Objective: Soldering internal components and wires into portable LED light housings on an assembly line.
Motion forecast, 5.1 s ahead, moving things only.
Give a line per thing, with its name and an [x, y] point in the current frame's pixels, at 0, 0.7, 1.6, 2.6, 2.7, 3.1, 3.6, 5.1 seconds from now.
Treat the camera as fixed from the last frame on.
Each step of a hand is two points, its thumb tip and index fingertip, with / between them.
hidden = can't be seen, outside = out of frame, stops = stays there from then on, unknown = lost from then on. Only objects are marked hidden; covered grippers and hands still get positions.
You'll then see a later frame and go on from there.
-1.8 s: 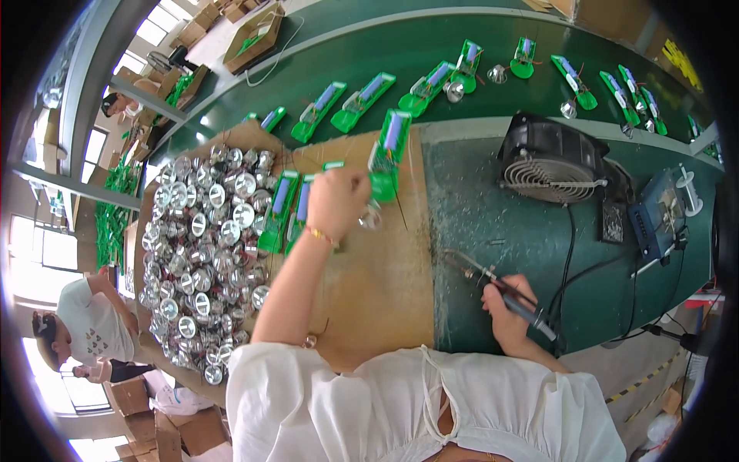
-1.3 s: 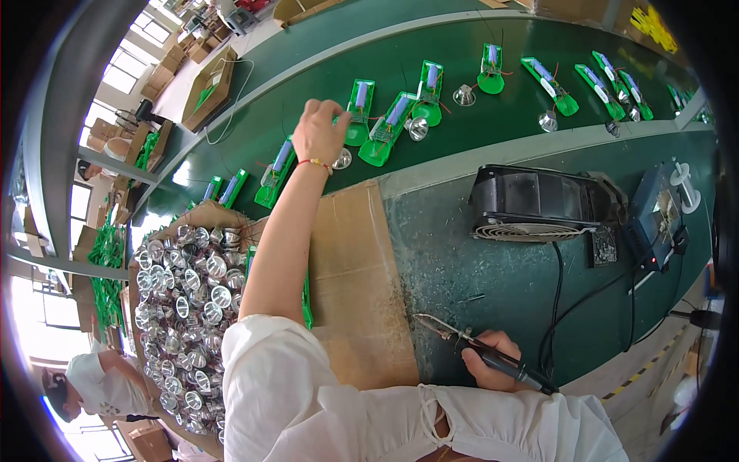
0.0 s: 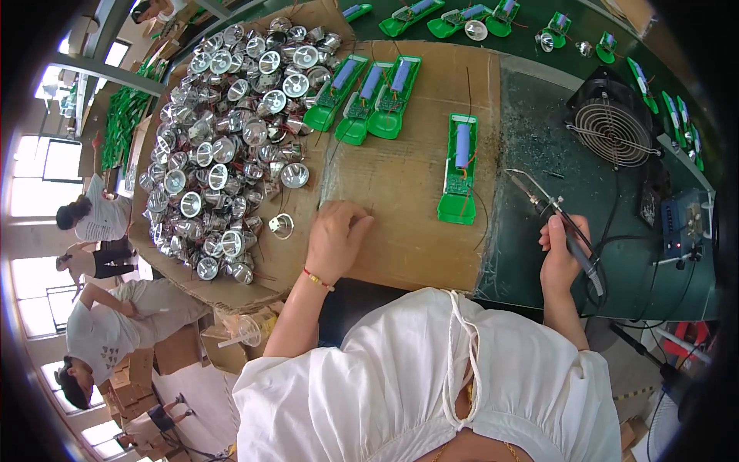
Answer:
soldering iron with solder feeder: [568, 237] [538, 249] [537, 250] [540, 244] [539, 243] [547, 244] [535, 243] [554, 246]
green light housing with battery: [460, 169] [460, 169] [460, 169] [460, 169] [460, 169] [460, 169] [460, 169] outside
silver LED reflector cup: [369, 226] [425, 208] [426, 210] [431, 233] [431, 233] [432, 233] [430, 235] [401, 18]
left hand: [367, 221]/[359, 217] [444, 198]/[435, 196] [445, 199]/[437, 203] [447, 201]/[436, 202] [447, 201]/[436, 202] [447, 200]/[437, 202] [445, 202]/[437, 207] [401, 7]/[398, 9]
right hand: [554, 215]/[557, 217] [513, 233]/[523, 234] [517, 236]/[525, 235] [511, 222]/[516, 224] [511, 224]/[518, 224] [523, 224]/[529, 223] [509, 226]/[515, 226] [533, 234]/[546, 232]

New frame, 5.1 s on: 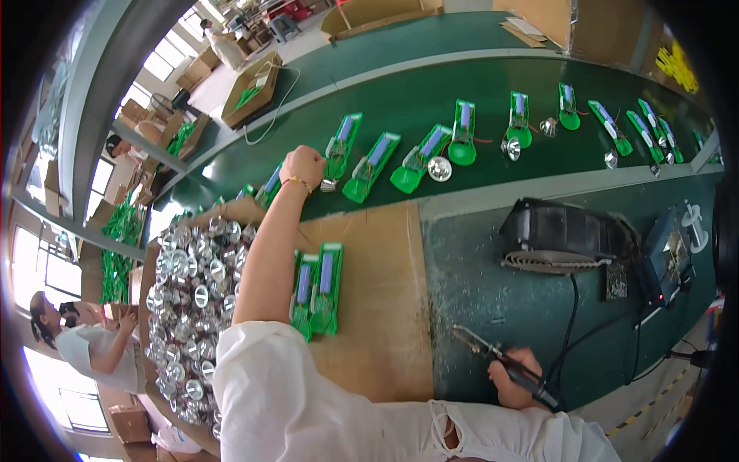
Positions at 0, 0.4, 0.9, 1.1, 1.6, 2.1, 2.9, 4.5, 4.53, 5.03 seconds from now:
soldering iron with solder feeder: [514, 370] [513, 370] [514, 365] [513, 359] [520, 347] [526, 362] [485, 401] [495, 396] [494, 396] [486, 400]
green light housing with battery: [342, 144] [372, 146] stops
green light housing with battery: [421, 158] [421, 158] [430, 173] [402, 254] [400, 338] stops
green light housing with battery: [372, 166] [372, 166] [398, 174] [369, 261] [364, 314] stops
silver LED reflector cup: [328, 185] [339, 186] [357, 189] stops
silver LED reflector cup: hidden hidden hidden hidden hidden [327, 379] [376, 400] [380, 387] [380, 387] [371, 393]
left hand: [328, 165]/[327, 166] [400, 165]/[392, 147] [410, 189]/[408, 186] [384, 279]/[382, 272] [268, 350]/[237, 346] [338, 378]/[309, 359] [373, 372]/[372, 371] [341, 373]/[335, 370] [338, 377]/[334, 374] [357, 362]/[364, 365]
right hand: [491, 366]/[505, 359] [489, 366]/[505, 358] [489, 356]/[499, 353] [492, 350]/[500, 348] [505, 338]/[511, 337] [510, 345]/[513, 345] [463, 394]/[473, 389] [467, 387]/[474, 382] [467, 387]/[474, 382] [460, 391]/[469, 386]

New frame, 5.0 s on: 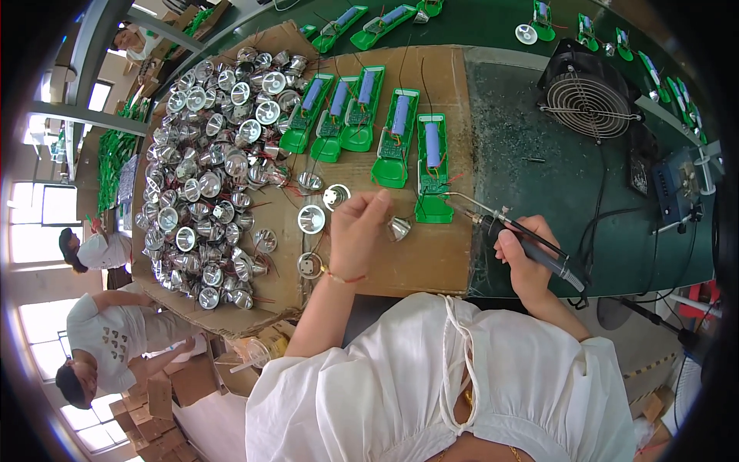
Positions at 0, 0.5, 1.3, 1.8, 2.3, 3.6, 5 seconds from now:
soldering iron with solder feeder: [529, 246] [526, 238] [531, 245] [566, 232] [553, 225] [554, 238] [520, 264]
green light housing with battery: [433, 167] [433, 167] [433, 167] [468, 114] [515, 23] stops
silver LED reflector cup: [398, 229] [420, 241] [423, 241] [466, 178] [497, 45] stops
silver LED reflector cup: [336, 198] [336, 198] [336, 198] [336, 198] hidden [342, 192] [405, 232]
left hand: [384, 188]/[390, 196] [430, 197]/[423, 202] [431, 193]/[422, 197] [442, 144]/[437, 149] [466, 39]/[456, 15] [349, 186]/[330, 184] [423, 221]/[416, 227]
right hand: [502, 230]/[509, 229] [497, 223]/[506, 220] [510, 231]/[518, 227] [546, 209]/[552, 212] [531, 206]/[537, 210] [540, 224]/[543, 224] [494, 250]/[504, 247]

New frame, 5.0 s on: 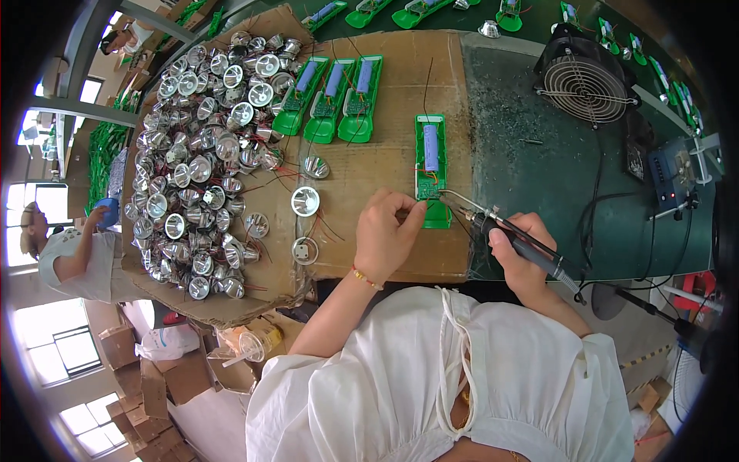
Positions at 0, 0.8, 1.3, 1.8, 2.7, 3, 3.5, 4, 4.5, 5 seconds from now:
soldering iron with solder feeder: [522, 245] [532, 243] [527, 238] [522, 230] [553, 215] [544, 218] [539, 216] [542, 206] [554, 209] [545, 229]
green light housing with battery: [432, 171] [432, 171] [432, 171] [432, 171] [449, 107] outside outside stops
green light housing with battery: [419, 12] [419, 12] [419, 12] [419, 12] [419, 12] [419, 12] outside [433, 126] [427, 149] [427, 149]
silver LED reflector cup: [402, 215] [403, 225] [407, 234] [411, 243] [441, 176] [418, 17] [424, 6] stops
silver LED reflector cup: [314, 167] [314, 167] [314, 167] [314, 167] [314, 167] [314, 167] [314, 167] [314, 167] [314, 167] [394, 217]
left hand: [421, 203]/[414, 209] [427, 207]/[414, 204] [425, 203]/[419, 207] [428, 199]/[424, 210] [433, 138]/[427, 148] [413, 5]/[405, 6] [468, 24]/[472, 6] [432, 140]/[433, 116] [299, 207]/[284, 208] [386, 179]/[388, 179]
right hand: [494, 231]/[505, 228] [506, 226]/[514, 225] [499, 220]/[506, 219] [491, 215]/[500, 218] [529, 190]/[534, 193] [517, 198]/[525, 199] [513, 198]/[523, 199] [519, 184]/[524, 191] [532, 192]/[536, 192] [520, 214]/[529, 212]

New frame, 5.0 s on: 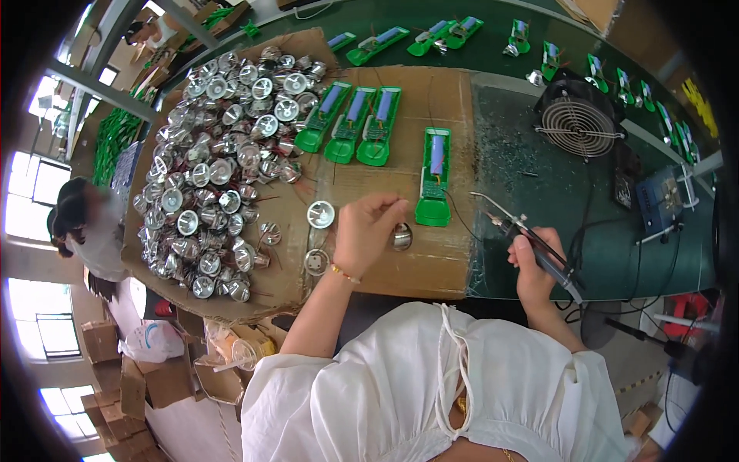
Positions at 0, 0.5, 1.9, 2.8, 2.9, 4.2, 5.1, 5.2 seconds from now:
soldering iron with solder feeder: [537, 251] [512, 242] [514, 234] [542, 235] [541, 236] [551, 222] [513, 256] [512, 253]
green light housing with battery: [434, 176] [434, 176] [434, 176] [453, 158] [479, 127] [528, 60] stops
silver LED reflector cup: [401, 236] [412, 239] [415, 234] [440, 224] [461, 180] [506, 75] stops
silver LED reflector cup: [321, 215] [321, 215] [321, 215] [321, 215] [321, 215] [321, 215] [399, 255] [398, 258]
left hand: [397, 200]/[397, 201] [422, 207]/[414, 211] [426, 202]/[418, 215] [420, 196]/[413, 203] [442, 159]/[434, 167] [376, 225]/[356, 236] [412, 220]/[408, 220] [418, 217]/[412, 220]
right hand: [515, 237]/[523, 235] [486, 227]/[496, 228] [487, 215]/[492, 218] [524, 216]/[528, 220] [523, 218]/[528, 221] [535, 205]/[537, 210] [489, 244]/[499, 239] [485, 241]/[495, 235]

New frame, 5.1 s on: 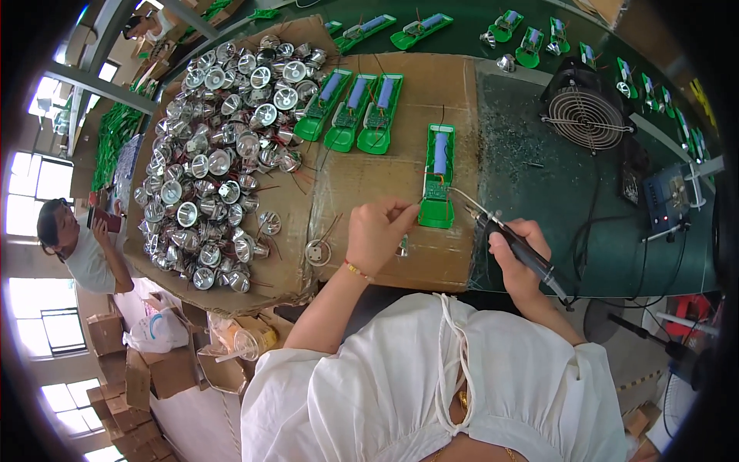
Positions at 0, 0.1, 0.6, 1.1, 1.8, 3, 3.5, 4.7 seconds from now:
soldering iron with solder feeder: [517, 248] [516, 246] [516, 238] [522, 239] [523, 244] [557, 231] [537, 234] [552, 238]
green light housing with battery: [438, 176] [438, 176] [438, 176] [438, 176] [438, 176] [443, 171] [501, 36] [501, 36]
green light housing with battery: [420, 30] [420, 30] [420, 30] [420, 30] [420, 30] [420, 30] [455, 26] [431, 176]
silver LED reflector cup: [401, 245] [400, 248] [406, 209] [407, 206] hidden hidden [485, 57] [485, 57]
silver LED reflector cup: [318, 252] [318, 252] [318, 252] [318, 252] [318, 252] [318, 252] hidden [333, 235]
left hand: [414, 210]/[410, 210] [420, 206]/[414, 209] [424, 200]/[417, 206] [424, 200]/[416, 204] [433, 208]/[427, 209] [421, 207]/[416, 207] [455, 31]/[450, 16] [345, 222]/[339, 220]
right hand: [493, 236]/[503, 231] [488, 232]/[499, 226] [486, 223]/[495, 224] [496, 226]/[503, 224] [494, 228]/[502, 229] [539, 215]/[543, 215] [515, 219]/[522, 219] [535, 220]/[538, 219]

